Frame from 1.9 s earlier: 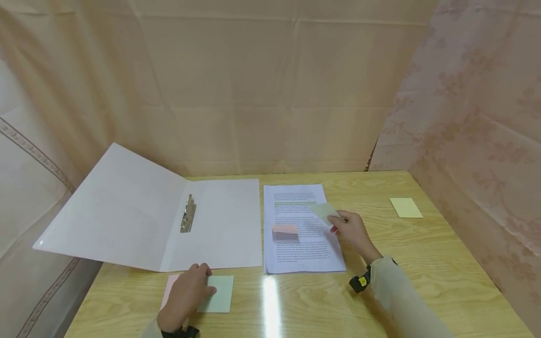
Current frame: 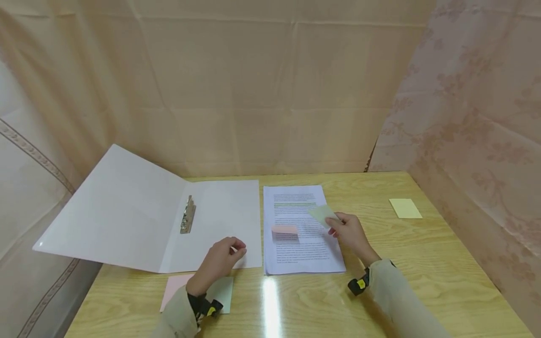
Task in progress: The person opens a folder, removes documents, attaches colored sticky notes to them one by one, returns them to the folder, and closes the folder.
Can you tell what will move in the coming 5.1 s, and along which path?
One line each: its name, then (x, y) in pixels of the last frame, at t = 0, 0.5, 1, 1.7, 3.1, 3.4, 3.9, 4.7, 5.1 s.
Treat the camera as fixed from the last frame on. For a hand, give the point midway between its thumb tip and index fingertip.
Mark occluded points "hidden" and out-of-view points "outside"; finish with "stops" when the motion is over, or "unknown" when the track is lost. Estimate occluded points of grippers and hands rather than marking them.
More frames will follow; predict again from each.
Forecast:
green sticky note: (322, 215) (319, 217) (318, 219) (316, 222) (314, 227) (313, 227) (311, 228) (307, 236) (308, 239)
left hand: (246, 250) (251, 244) (256, 241) (264, 240) (283, 242) (282, 230) (290, 234) (297, 234) (302, 241)
right hand: (328, 219) (326, 223) (325, 224) (322, 226) (320, 232) (320, 231) (320, 229) (316, 236) (310, 245)

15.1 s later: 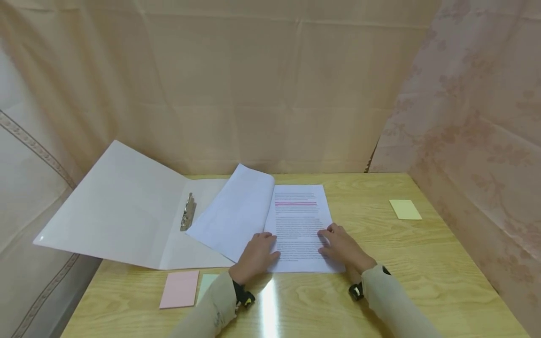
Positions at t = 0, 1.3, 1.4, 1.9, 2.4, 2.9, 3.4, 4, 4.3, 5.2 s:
right hand: (320, 242) (326, 236) (328, 234) (346, 224) (363, 218) (385, 211) (394, 218) (399, 219) (401, 220) (406, 220)

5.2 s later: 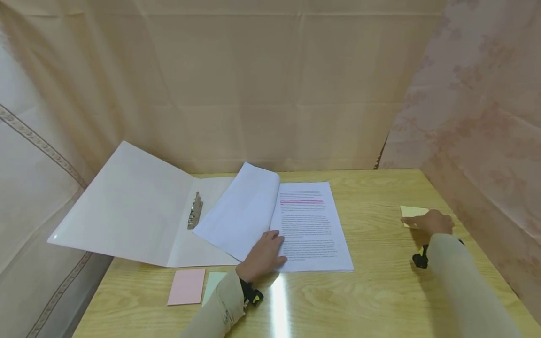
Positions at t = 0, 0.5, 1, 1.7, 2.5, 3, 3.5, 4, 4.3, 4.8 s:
yellow sticky note pad: (416, 216) (411, 216) (400, 211) (388, 204) (369, 212) (360, 213) (351, 214) (342, 218) (336, 219) (325, 223)
right hand: (417, 219) (423, 213) (413, 209) (400, 200) (380, 208) (370, 207) (362, 208) (352, 212) (347, 214) (335, 218)

